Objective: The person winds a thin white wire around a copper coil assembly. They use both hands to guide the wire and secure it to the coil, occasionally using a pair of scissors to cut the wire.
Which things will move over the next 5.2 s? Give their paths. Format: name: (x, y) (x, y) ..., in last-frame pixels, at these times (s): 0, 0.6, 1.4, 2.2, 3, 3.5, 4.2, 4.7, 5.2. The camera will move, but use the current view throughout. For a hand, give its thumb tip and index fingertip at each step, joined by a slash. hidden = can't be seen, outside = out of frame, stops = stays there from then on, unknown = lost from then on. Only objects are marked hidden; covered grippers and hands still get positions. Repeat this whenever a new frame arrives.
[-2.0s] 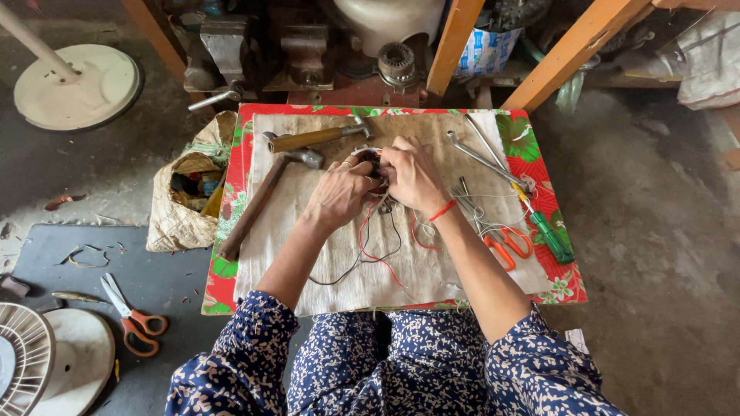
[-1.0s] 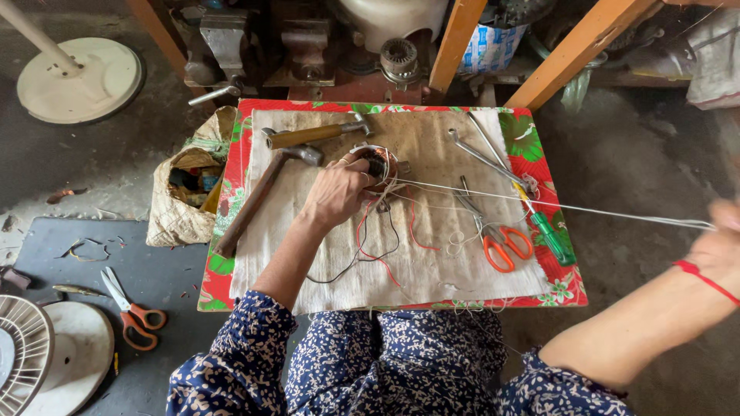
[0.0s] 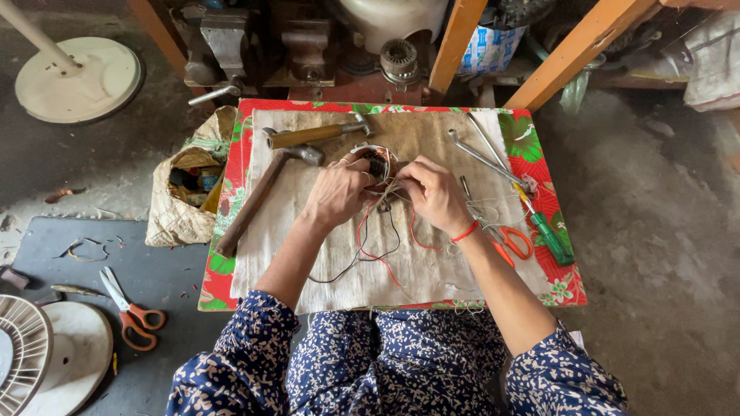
thin white wire: (395, 185) (395, 185) (392, 187) (398, 185) (410, 184) (418, 195) (428, 208) (420, 205) (432, 193)
right hand: (403, 180)/(400, 176) (407, 181)/(406, 178) (398, 193)/(403, 198) (410, 189)/(404, 187) (437, 164)/(420, 170) unknown

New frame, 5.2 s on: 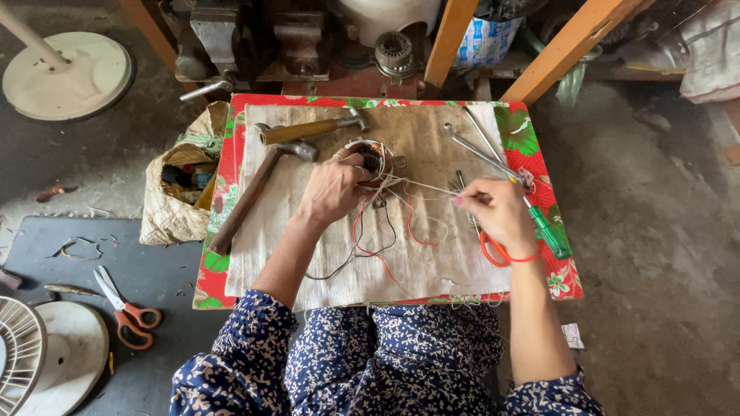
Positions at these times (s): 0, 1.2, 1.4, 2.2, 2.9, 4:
thin white wire: (430, 187) (415, 190) (413, 200) (457, 193) (412, 196) (423, 195)
right hand: (462, 201)/(468, 199) (425, 193)/(429, 191) (429, 212)/(438, 212) (510, 160)/(511, 165) (420, 202)/(426, 195) (435, 195)/(445, 175)

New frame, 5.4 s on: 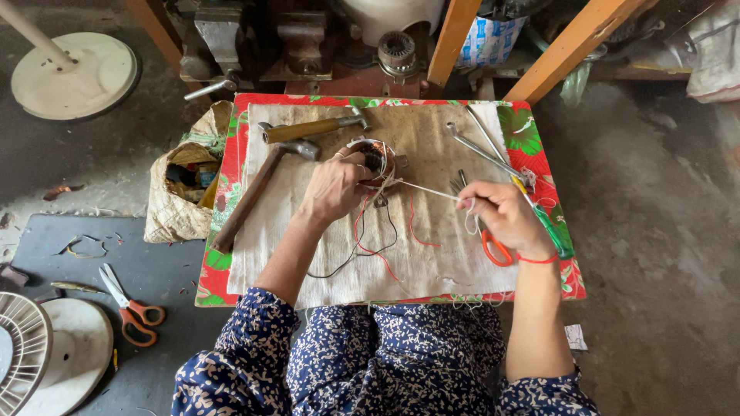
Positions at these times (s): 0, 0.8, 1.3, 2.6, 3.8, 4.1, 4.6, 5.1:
thin white wire: (434, 192) (451, 200) (398, 186) (384, 176) (378, 189) (390, 184) (392, 172) (389, 172)
left hand: (361, 188)/(373, 179) (363, 187)/(374, 177) (364, 186)/(375, 176) (364, 188)/(371, 179) (353, 196)/(371, 176) (379, 189)/(382, 168) (389, 190)/(379, 171) (386, 190)/(385, 171)
right hand: (463, 203)/(460, 207) (456, 208)/(457, 176) (399, 191)/(414, 183) (385, 143)/(394, 153) (401, 173)/(408, 182) (403, 169)/(409, 180) stops

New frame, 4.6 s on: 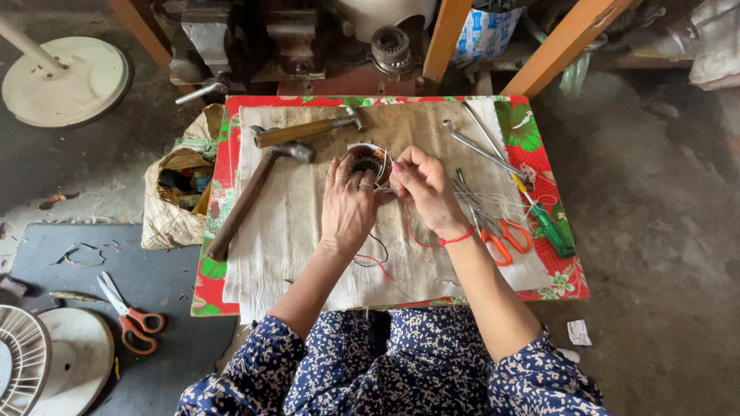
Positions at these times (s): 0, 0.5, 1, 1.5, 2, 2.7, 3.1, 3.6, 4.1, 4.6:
thin white wire: (384, 176) (381, 175) (381, 174) (378, 175) (368, 176) (382, 197) (367, 181) (367, 213) (411, 233) (413, 233)
right hand: (395, 165)/(401, 176) (397, 167)/(401, 179) (394, 165)/(399, 176) (386, 162)/(393, 173) (373, 167)/(384, 176) (395, 197)/(398, 209) (375, 171)/(381, 185) (348, 267)/(357, 259) (461, 205)/(459, 199) (475, 231)/(478, 228)

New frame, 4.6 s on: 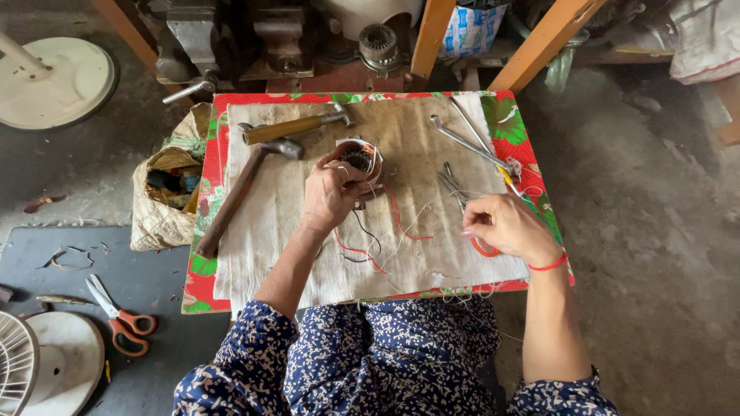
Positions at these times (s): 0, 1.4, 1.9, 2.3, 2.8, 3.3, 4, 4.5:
thin white wire: (407, 228) (386, 214) (385, 216) (384, 213) (380, 213) (378, 212) (386, 209) (393, 220)
right hand: (468, 225)/(471, 222) (391, 215)/(397, 217) (389, 217)/(396, 219) (389, 214)/(395, 218) (384, 220)/(389, 221) (383, 216)/(388, 217) (384, 213)/(390, 217) (403, 216)/(409, 219)

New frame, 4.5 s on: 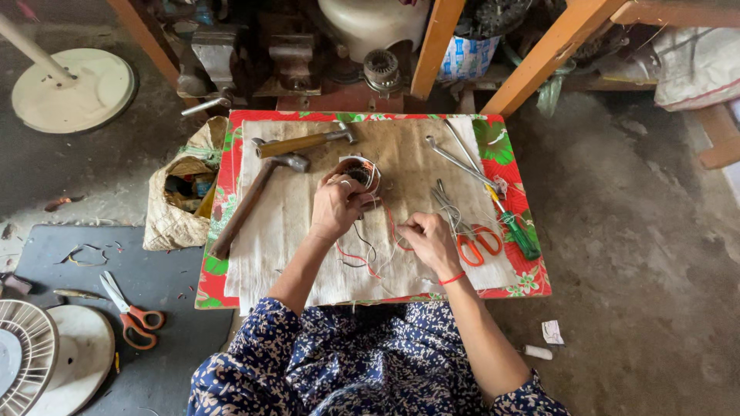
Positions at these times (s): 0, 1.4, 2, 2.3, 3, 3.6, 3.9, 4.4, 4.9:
thin white wire: (391, 231) (392, 203) (390, 200) (386, 198) (379, 193) stops
left hand: (370, 197)/(364, 191) (370, 167)/(365, 162) (368, 167)/(364, 162) (366, 168)/(366, 163) (355, 170)/(357, 164) stops
right hand: (400, 227)/(405, 231) (403, 198)/(405, 201) (409, 189)/(412, 189) (398, 190)/(400, 191) (387, 185)/(391, 188) stops

